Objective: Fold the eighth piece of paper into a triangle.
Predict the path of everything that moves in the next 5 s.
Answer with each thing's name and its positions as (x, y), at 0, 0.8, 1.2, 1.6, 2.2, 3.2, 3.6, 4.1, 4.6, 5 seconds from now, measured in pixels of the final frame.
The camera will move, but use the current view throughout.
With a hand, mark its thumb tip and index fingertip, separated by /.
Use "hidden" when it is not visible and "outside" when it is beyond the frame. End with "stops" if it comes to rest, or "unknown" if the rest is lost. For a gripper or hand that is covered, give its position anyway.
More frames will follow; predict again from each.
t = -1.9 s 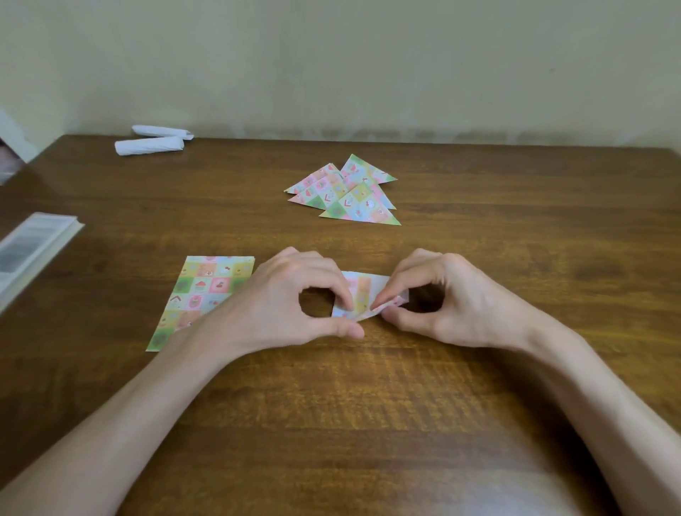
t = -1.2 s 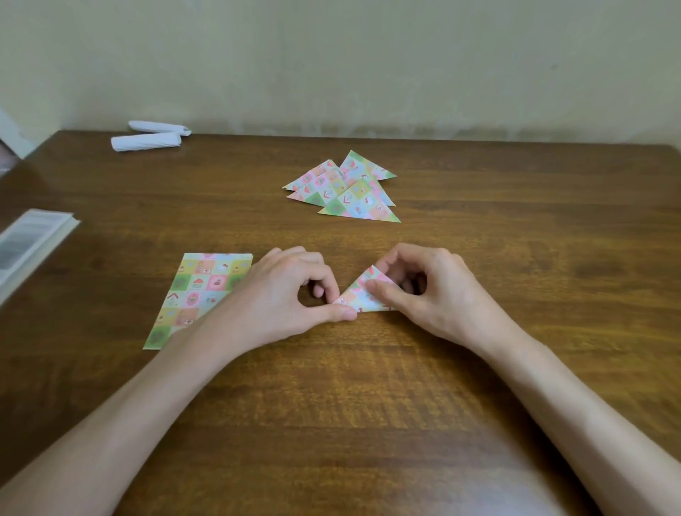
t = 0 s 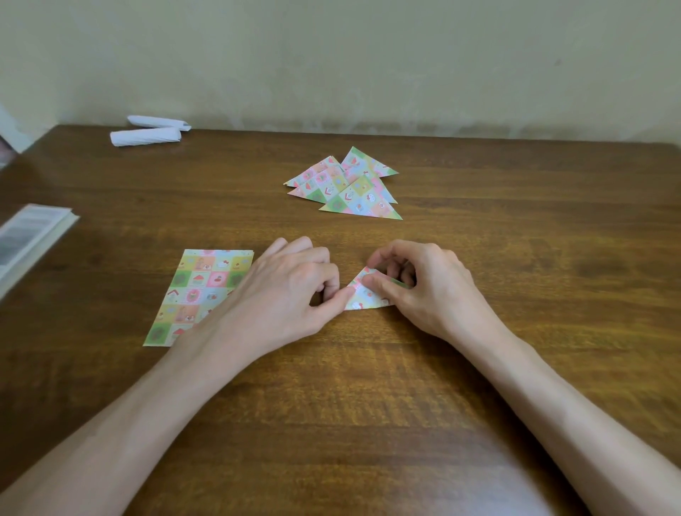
left hand: (354, 286)/(324, 302) (354, 289)/(322, 302) (354, 290)/(324, 303) (345, 297)/(314, 304) (350, 309)/(349, 301) (346, 307)/(347, 300) (343, 307)/(346, 300) (337, 306)/(347, 300) stops
right hand: (366, 275)/(374, 267) (361, 273)/(362, 260) (360, 272)/(363, 259) (362, 272)/(362, 260) (363, 272)/(362, 259) (352, 292)/(358, 252) (343, 305)/(352, 249) (337, 307)/(352, 247) (331, 308)/(349, 250) (342, 305)/(353, 243)

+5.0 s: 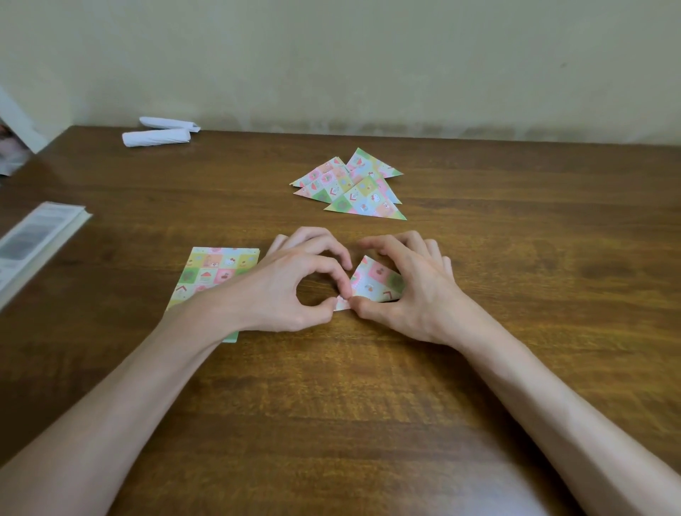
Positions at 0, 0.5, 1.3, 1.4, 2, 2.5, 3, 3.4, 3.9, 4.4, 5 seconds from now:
left hand: (339, 303)/(350, 301) (339, 306)/(350, 301) (337, 306)/(352, 303) (337, 307)/(354, 303) (337, 304)/(375, 301) (337, 304)/(379, 301) (351, 305)/(377, 306) (349, 306)/(377, 304) (352, 306)/(377, 302) (359, 306)/(362, 294) (354, 290)/(352, 246)
right hand: (346, 303)/(358, 242) (360, 300)/(358, 239) (388, 299)/(371, 237) (389, 299)/(371, 237) (415, 301)/(380, 237) (397, 282)/(394, 237) (401, 294)/(392, 242) (415, 294)/(397, 241) (430, 289)/(403, 245) (386, 294)/(382, 274) (382, 280)/(387, 269)

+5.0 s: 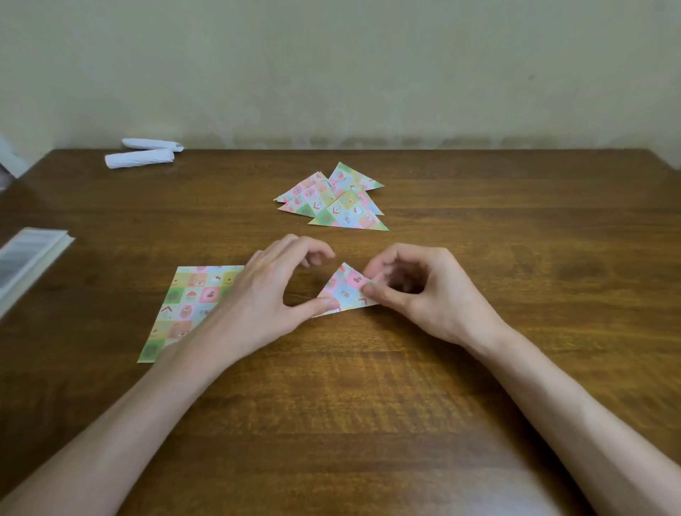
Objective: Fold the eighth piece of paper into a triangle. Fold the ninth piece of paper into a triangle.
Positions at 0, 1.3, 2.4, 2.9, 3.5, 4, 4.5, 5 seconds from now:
pastel patterned paper triangle: (350, 291) (359, 261) (330, 232) (318, 207) (318, 215) stops
pastel patterned paper sheet: (193, 310) (193, 310) (193, 310) (193, 310) (193, 310) (180, 314) (222, 276) (341, 252)
left hand: (338, 303)/(334, 260) (332, 273)/(334, 281) (287, 237)/(292, 242) (232, 217)/(229, 193) (195, 216)/(191, 179) (220, 216)/(232, 197) (251, 215)/(244, 182) (311, 245)/(317, 239)
right hand: (365, 291)/(370, 280) (373, 276)/(387, 295) (364, 242)/(365, 249) (343, 207)/(341, 210) (263, 248)/(260, 242) (209, 295)/(229, 257) (278, 239)/(281, 236) (389, 266)/(386, 260)

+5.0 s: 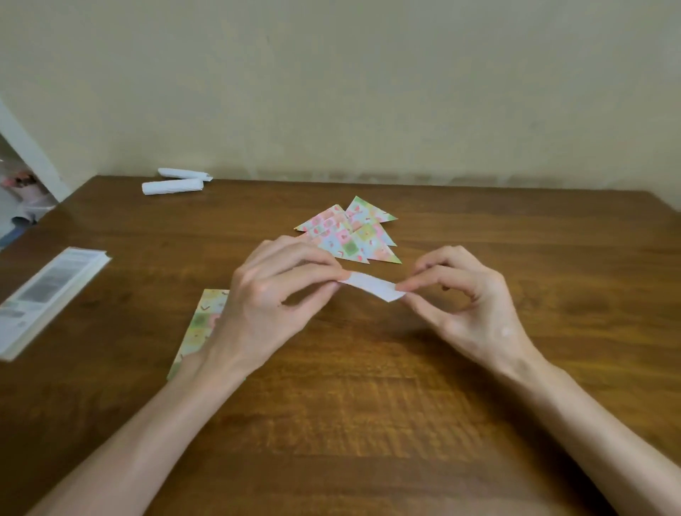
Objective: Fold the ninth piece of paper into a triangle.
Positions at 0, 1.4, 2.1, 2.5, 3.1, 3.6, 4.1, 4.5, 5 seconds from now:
pastel patterned paper sheet: (368, 284) (369, 317) (362, 318) stops
left hand: (334, 274)/(339, 269) (357, 321)/(364, 314) (360, 337)/(363, 315) (365, 332)/(362, 313) (364, 334)/(360, 310) (364, 335)/(360, 310) (362, 338)/(361, 313) (363, 339)/(360, 315) (362, 317)/(360, 314)
right hand: (404, 296)/(402, 291) (396, 318)/(386, 313) (391, 326)/(381, 310) (393, 322)/(383, 307) (392, 321)/(387, 305) (391, 319)/(383, 305) stops

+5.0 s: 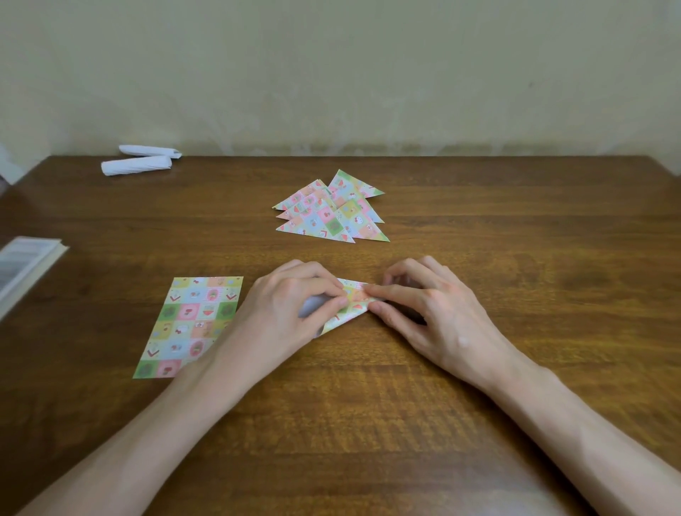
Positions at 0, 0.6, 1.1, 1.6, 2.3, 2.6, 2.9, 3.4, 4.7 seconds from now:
left hand: (346, 301)/(345, 298) (344, 309)/(348, 295) (346, 307)/(349, 293) (345, 305)/(349, 292) (348, 317)/(352, 290) (346, 320)/(353, 289) (340, 325)/(350, 291) (327, 325)/(348, 291) (323, 329)/(346, 291)
right hand: (376, 302)/(367, 285) (396, 304)/(380, 260) (354, 300)/(362, 245) (355, 306)/(358, 252) (355, 309)/(358, 259) (349, 317)/(355, 260) (345, 319)/(354, 260) (345, 320)/(350, 266) (325, 333)/(338, 267)

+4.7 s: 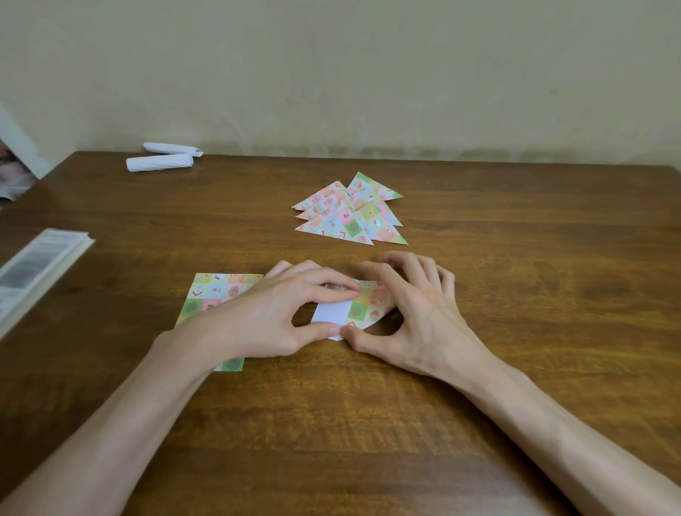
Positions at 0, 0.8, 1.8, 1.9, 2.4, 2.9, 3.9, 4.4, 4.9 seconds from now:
left hand: (341, 329)/(365, 292) (336, 323)/(364, 293) (366, 323)/(375, 300) (366, 325)/(381, 301) (365, 323)/(388, 298) (363, 322)/(388, 298) (363, 322)/(390, 300) (358, 330)/(375, 303) (362, 329)/(370, 290)
right hand: (345, 333)/(358, 268) (337, 335)/(358, 271) (380, 314)/(378, 264) (379, 314)/(377, 261) (388, 310)/(384, 260) (402, 305)/(393, 254) (441, 296)/(406, 242) (388, 310)/(389, 253) (374, 315)/(382, 247)

